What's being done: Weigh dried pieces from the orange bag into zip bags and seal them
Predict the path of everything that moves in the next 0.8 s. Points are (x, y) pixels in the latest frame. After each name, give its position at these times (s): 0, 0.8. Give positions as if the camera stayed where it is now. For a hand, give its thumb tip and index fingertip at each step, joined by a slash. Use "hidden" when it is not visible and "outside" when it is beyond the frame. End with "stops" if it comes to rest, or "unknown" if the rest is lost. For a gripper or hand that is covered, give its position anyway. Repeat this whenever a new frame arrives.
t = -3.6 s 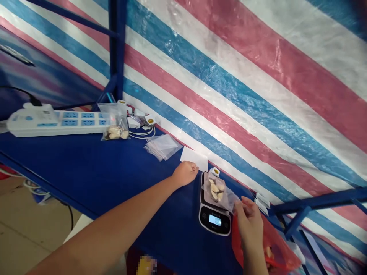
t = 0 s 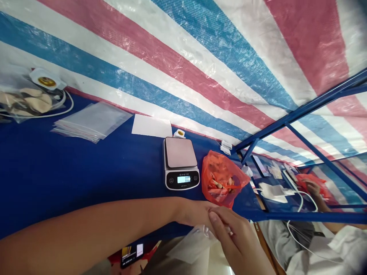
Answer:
empty clear zip bag: (192, 244) (198, 237)
left hand: (223, 248)/(229, 235) (223, 260)/(229, 231)
right hand: (211, 215)/(201, 213) (237, 191)/(236, 193)

